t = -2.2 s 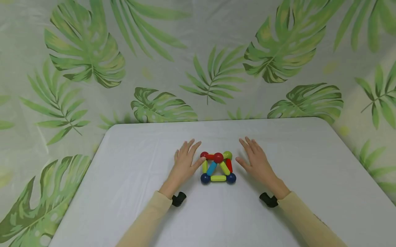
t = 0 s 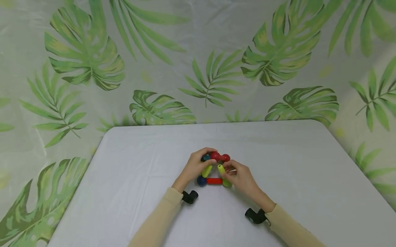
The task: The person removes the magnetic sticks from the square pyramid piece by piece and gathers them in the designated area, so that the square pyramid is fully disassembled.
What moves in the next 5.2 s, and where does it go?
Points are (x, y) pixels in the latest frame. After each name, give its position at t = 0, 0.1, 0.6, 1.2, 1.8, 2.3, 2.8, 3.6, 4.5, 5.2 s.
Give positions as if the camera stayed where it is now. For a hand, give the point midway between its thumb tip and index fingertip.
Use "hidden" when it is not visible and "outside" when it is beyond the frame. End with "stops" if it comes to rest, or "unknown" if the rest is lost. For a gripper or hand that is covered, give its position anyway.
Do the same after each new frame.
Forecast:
red magnetic ball: (215, 156) (215, 157) (217, 157) (217, 159) (218, 160) (215, 154) (197, 140) (203, 134) stops
red magnetic ball: (225, 158) (225, 159) (230, 166) (228, 180) (229, 183) stops
lime green magnetic ball: (227, 183) (227, 183) (218, 186) (204, 183) stops
dark blue magnetic ball: (202, 181) (201, 181) (203, 171) (205, 159) (203, 160) stops
dark blue magnetic ball: (205, 158) (205, 158) (209, 155) (222, 156) (225, 159) stops
lime green magnetic stick: (207, 171) (207, 171) (208, 166) (209, 159) (208, 160) (208, 160) (208, 160) (208, 160) (208, 160) (190, 145)
lime green magnetic stick: (222, 171) (222, 171) (216, 173) (208, 173) stops
light blue magnetic stick: (208, 157) (208, 157) (211, 155) hidden hidden (222, 161) stops
red magnetic stick: (221, 158) (221, 158) (224, 162) (223, 168) (223, 174) stops
red magnetic stick: (215, 181) (214, 182) (207, 178) hidden hidden (202, 172) stops
lime green magnetic stick: hidden hidden (224, 175) (216, 181) stops
left hand: (219, 155) (219, 156) (219, 156) (221, 158) (220, 159) (217, 153) (201, 140) (205, 133) (210, 160) (194, 145)
right hand: (225, 171) (226, 167) (227, 162) (225, 169) (226, 159) stops

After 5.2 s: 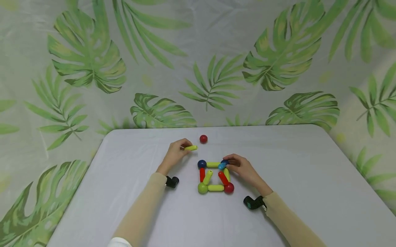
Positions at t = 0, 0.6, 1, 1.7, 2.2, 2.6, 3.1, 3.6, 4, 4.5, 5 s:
lime green magnetic stick: (191, 148) (180, 141) stops
lime green magnetic stick: (208, 178) (208, 178) (208, 178) (197, 173) (178, 151) (179, 146) stops
light blue magnetic stick: (222, 166) (222, 166) (222, 166) (222, 166) (222, 166) (222, 166) (222, 166) (220, 164) (191, 152) (180, 148) (180, 147)
left hand: (195, 148) (182, 141) (193, 151) (201, 172) (180, 150) (178, 145) (193, 148) (221, 163) (192, 153) (178, 147) (201, 157)

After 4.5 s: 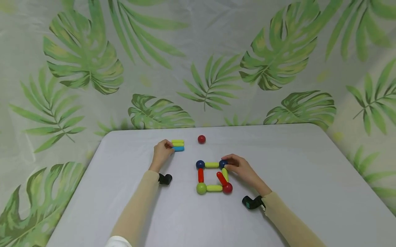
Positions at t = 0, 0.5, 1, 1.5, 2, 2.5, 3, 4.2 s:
dark blue magnetic ball: (200, 165) (200, 165) (200, 165) (200, 165) (200, 165) (200, 165) (200, 165) (208, 146)
red magnetic stick: (222, 178) (222, 178) (218, 180) (204, 167) (177, 152) (178, 151) hidden (178, 151)
left hand: (177, 148) (199, 158) (219, 180) (204, 166) (177, 152) (176, 150) (191, 157) (210, 145)

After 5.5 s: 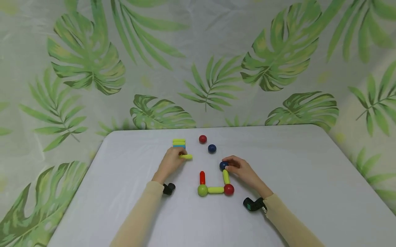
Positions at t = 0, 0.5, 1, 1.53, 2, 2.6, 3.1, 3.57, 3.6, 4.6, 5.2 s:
lime green magnetic ball: (202, 191) (202, 191) (202, 191) (202, 191) (202, 191) (206, 198) (200, 173) (202, 150) stops
red magnetic stick: (202, 178) (202, 178) (201, 180) (182, 166) (179, 160) stops
lime green magnetic stick: (216, 190) (216, 190) (216, 190) (216, 190) (216, 190) (220, 194) (218, 195) (218, 195) (218, 195) (219, 194) (186, 169)
left hand: (190, 157) (183, 154) (205, 178) (183, 162) (178, 158) (213, 196) (206, 172) (206, 147) (206, 147) (224, 193) (190, 169)

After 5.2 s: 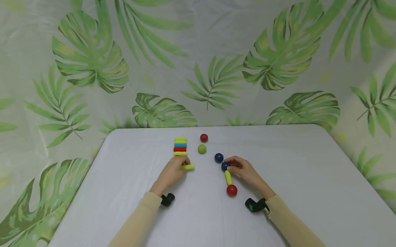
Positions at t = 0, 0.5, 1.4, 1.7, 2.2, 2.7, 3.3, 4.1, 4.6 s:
red magnetic ball: (231, 191) (223, 191) (206, 175) (205, 160) (216, 169) stops
dark blue magnetic ball: (226, 167) (227, 167) (230, 177) (230, 178) (230, 177) (230, 178) (230, 178) (234, 162) (221, 150)
lime green magnetic stick: (187, 167) (181, 162) stops
lime green magnetic stick: (228, 178) (225, 178) (219, 181) (218, 181) (218, 180) (217, 181) (179, 167) stops
left hand: (192, 167) (183, 161) (212, 175) (209, 160) (215, 168) (217, 179) (180, 167) (194, 163) (187, 156)
right hand: (228, 164) (229, 165) (232, 175) (232, 175) (232, 175) (232, 174) (232, 174) (236, 160) (224, 146)

